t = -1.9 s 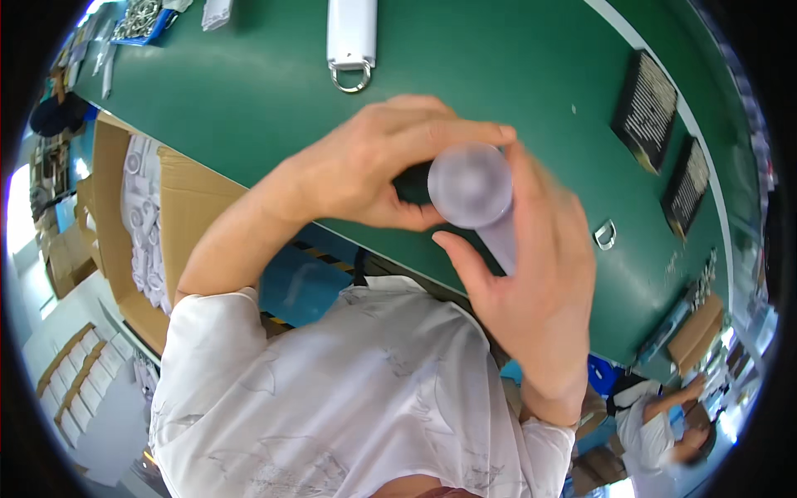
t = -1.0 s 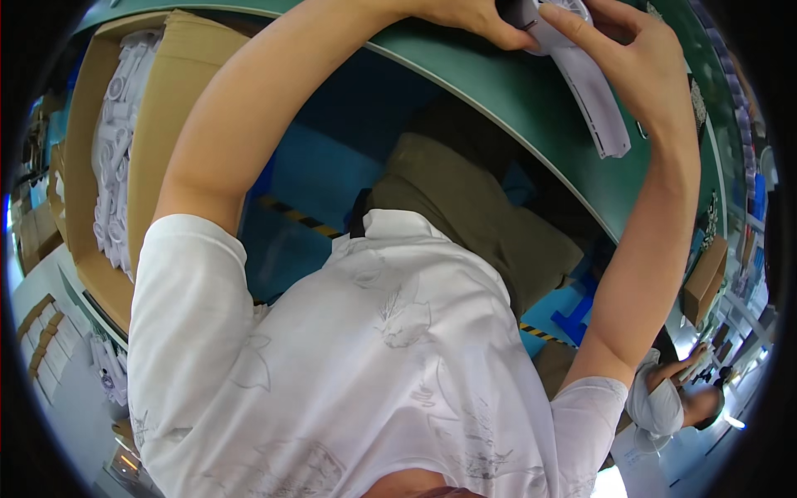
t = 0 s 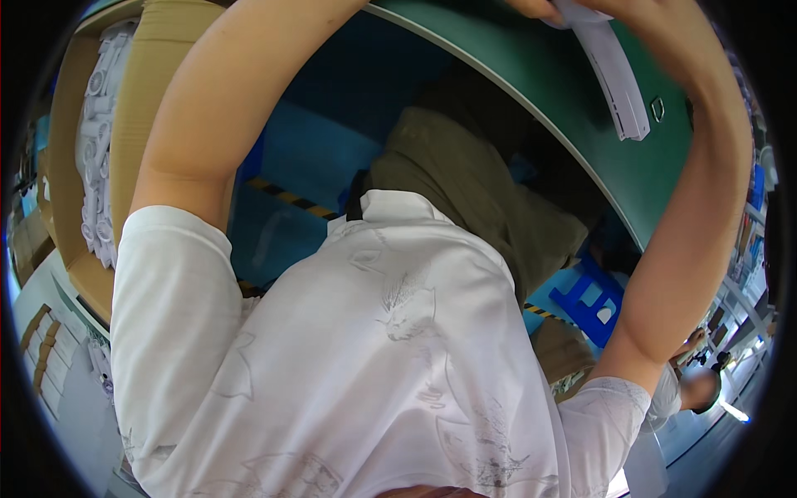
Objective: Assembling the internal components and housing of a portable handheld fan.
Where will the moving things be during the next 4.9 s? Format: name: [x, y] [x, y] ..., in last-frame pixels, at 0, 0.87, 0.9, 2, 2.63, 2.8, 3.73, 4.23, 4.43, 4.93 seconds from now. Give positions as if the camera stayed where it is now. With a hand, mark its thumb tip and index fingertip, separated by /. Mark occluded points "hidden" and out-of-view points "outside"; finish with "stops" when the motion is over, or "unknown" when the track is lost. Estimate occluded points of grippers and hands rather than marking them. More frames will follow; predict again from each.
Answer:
white and lavender handheld fan: [604, 52] [594, 46] [593, 46] [571, 36] [570, 38] [569, 37] [563, 32] [560, 29] [559, 31] [580, 38]
metal D-ring: [658, 110] hidden hidden [627, 140] [608, 136] [607, 135] [604, 128] [602, 127] [606, 126] [616, 133]
left hand: [553, 14]/outside [544, 13]/outside [542, 12]/outside [536, 12]/outside stops
right hand: outside/[618, 16] outside outside/[599, 0] [641, 142]/[635, 137] [627, 136]/[617, 125] [626, 135]/[616, 124] [623, 124]/[615, 117] [618, 124]/[612, 120] [626, 125]/[615, 120] [649, 115]/[615, 106]

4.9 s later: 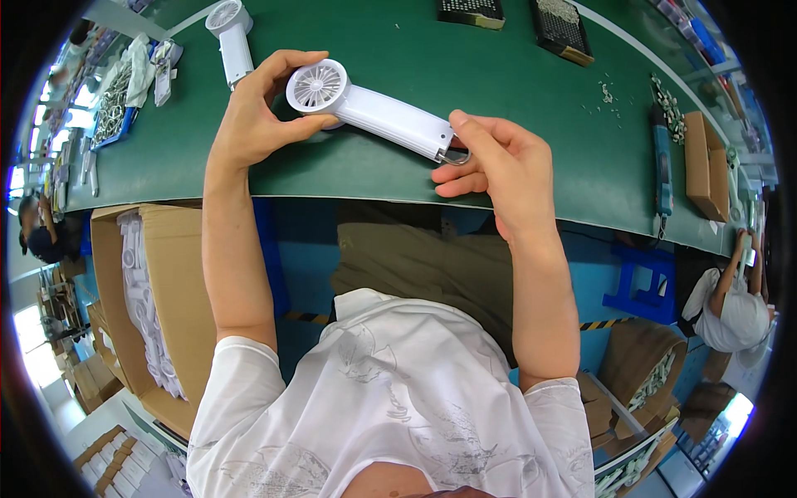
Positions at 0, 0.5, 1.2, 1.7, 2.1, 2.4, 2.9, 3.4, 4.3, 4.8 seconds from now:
white and lavender handheld fan: [370, 110] [371, 108] [378, 108] [392, 105] [399, 97] [413, 98] [418, 100] [421, 103] [372, 125] [368, 181]
metal D-ring: [457, 152] [458, 159] [464, 155] [479, 145] [485, 138] [489, 138] [492, 138] [493, 153] [458, 219] [439, 253]
left hand: [331, 119]/[324, 58] [334, 118]/[327, 58] [342, 115]/[330, 55] [345, 107]/[334, 50] [354, 104]/[367, 43] [403, 99]/[422, 61] [402, 122]/[387, 113] [396, 120]/[404, 85] [354, 177]/[359, 196] [378, 212]/[401, 211]
right hand: [460, 113]/[451, 126] [436, 137]/[450, 124] [426, 122]/[444, 119] [430, 117]/[452, 125] [442, 107]/[461, 117] [447, 107]/[465, 117] [449, 107]/[468, 115] [452, 121]/[469, 130] [408, 155]/[429, 165] [401, 241]/[420, 215]

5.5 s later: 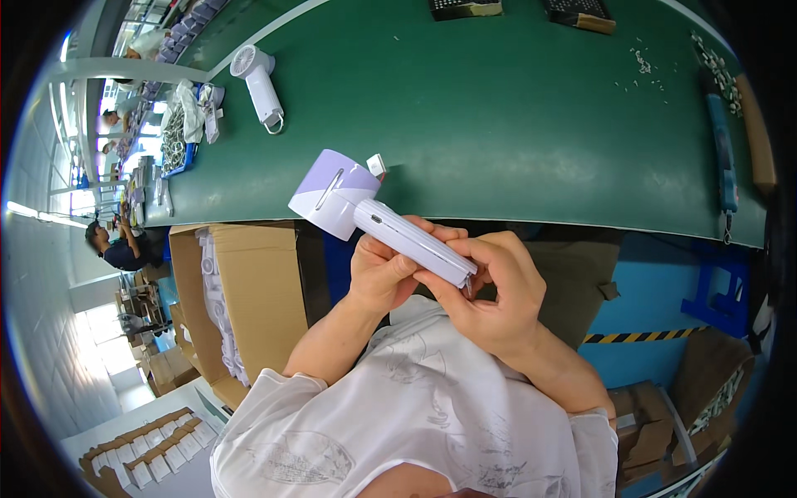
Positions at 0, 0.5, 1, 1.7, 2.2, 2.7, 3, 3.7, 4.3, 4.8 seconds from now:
white and lavender handheld fan: [380, 224] [377, 236] [381, 233] [415, 260] [419, 261] [392, 255] [393, 255] [361, 266] [345, 249] [351, 238]
metal D-ring: [468, 286] [475, 290] [473, 294] hidden hidden hidden hidden hidden [449, 285] [452, 283]
left hand: [406, 260]/[426, 223] [413, 280]/[430, 233] [410, 272]/[427, 231] [437, 284]/[450, 245] [425, 291]/[436, 254] [412, 292]/[417, 256] [423, 292]/[421, 248] [397, 306]/[413, 258] [377, 289]/[392, 241] [374, 281]/[395, 235]
right hand: [429, 272]/[459, 243] [432, 281]/[463, 252] [431, 291]/[463, 258] [373, 285]/[410, 212] [384, 277]/[416, 207] [407, 288]/[425, 257] [410, 286]/[425, 254] [420, 303]/[441, 272] [414, 298]/[433, 264] [416, 293]/[440, 261]

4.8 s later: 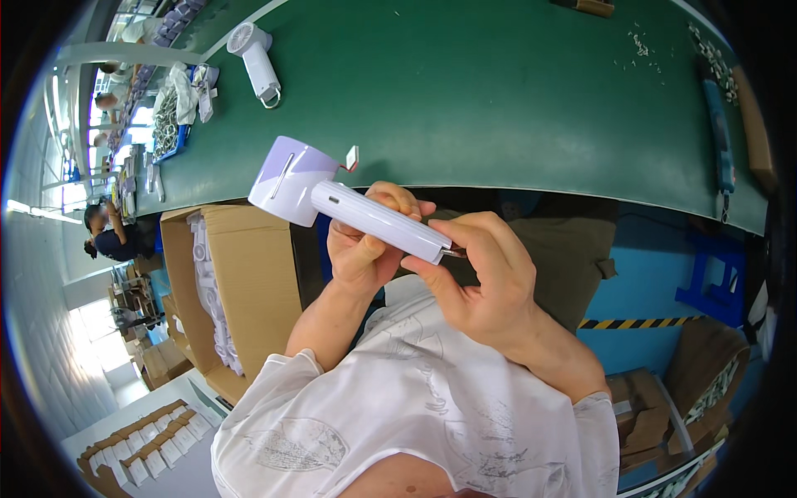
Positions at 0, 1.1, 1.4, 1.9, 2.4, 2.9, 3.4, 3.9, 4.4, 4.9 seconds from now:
white and lavender handheld fan: [349, 207] [435, 128] [421, 135] [396, 148] [408, 149] [459, 131] outside outside outside outside
metal D-ring: [453, 253] [475, 239] [481, 251] [478, 243] [475, 236] [472, 229] [453, 79] [473, 50] [465, 59] [448, 69]
left hand: [373, 251]/[394, 205] [458, 173]/[452, 165] [433, 188]/[476, 150] [417, 216]/[444, 168] [431, 216]/[447, 180] [480, 186]/[480, 155] [446, 24]/[445, 13] [469, 6]/outside [462, 20]/[457, 6] [435, 40]/[426, 26]
right hand: [416, 264]/[441, 230] [494, 202]/[459, 205] [508, 195]/[461, 231] [450, 241]/[460, 205] [438, 239]/[459, 228] [481, 162]/[475, 137] [428, 5]/[419, 1] outside outside [421, 2]/[421, 5]

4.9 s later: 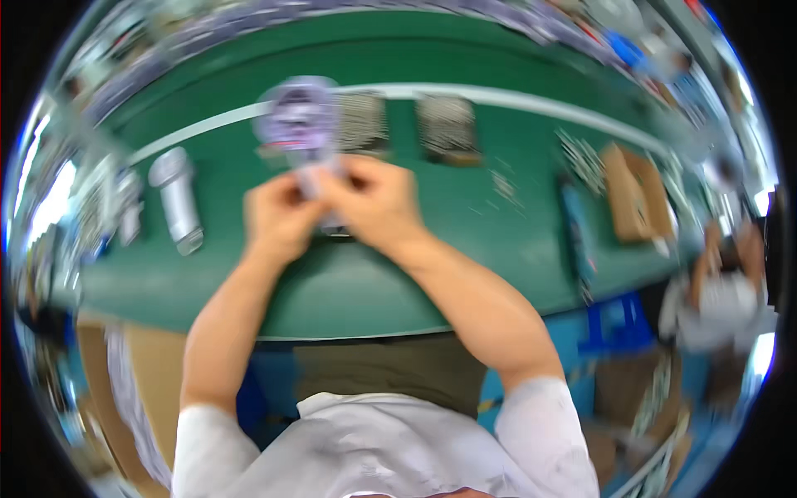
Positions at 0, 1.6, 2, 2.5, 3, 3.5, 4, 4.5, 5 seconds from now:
white and lavender handheld fan: [311, 152] [318, 157] [317, 156] [317, 157] [316, 157] [318, 157] [318, 157] [314, 155] [224, 157]
metal D-ring: [335, 230] [342, 233] [342, 232] [341, 233] [340, 232] [341, 233] [343, 233] [342, 234] [319, 208]
left hand: [326, 199]/[320, 182] [336, 198]/[335, 172] [336, 198]/[335, 173] unknown
right hand: [317, 178]/[318, 174] [322, 176]/[325, 162] [321, 175]/[324, 163] [322, 175]/[323, 162] [324, 175]/[323, 162] [324, 174]/[323, 163] [323, 175]/[325, 164] [320, 178]/[322, 162] [303, 217]/[316, 173]

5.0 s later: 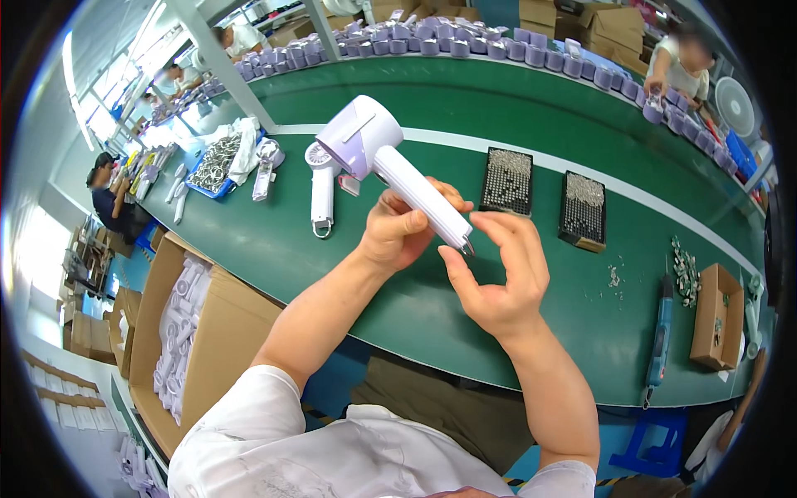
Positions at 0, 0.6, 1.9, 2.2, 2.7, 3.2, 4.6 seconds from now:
white and lavender handheld fan: [398, 172] [410, 173] [419, 299] [417, 294] [418, 297] [396, 272] [440, 286]
metal D-ring: [468, 249] [476, 257] [387, 366] [386, 365] [386, 365] [342, 326] [398, 343]
left hand: [419, 222]/[441, 188] [430, 226]/[453, 196] [416, 323]/[407, 323] [409, 317]/[401, 320] [410, 322]/[406, 319] [375, 297]/[373, 281] [432, 317]/[423, 305]
right hand: [451, 251]/[479, 220] [450, 247]/[476, 225] [449, 267]/[448, 234] [445, 265]/[450, 243] [447, 269]/[449, 237] [445, 264]/[456, 235] [477, 274]/[474, 249]

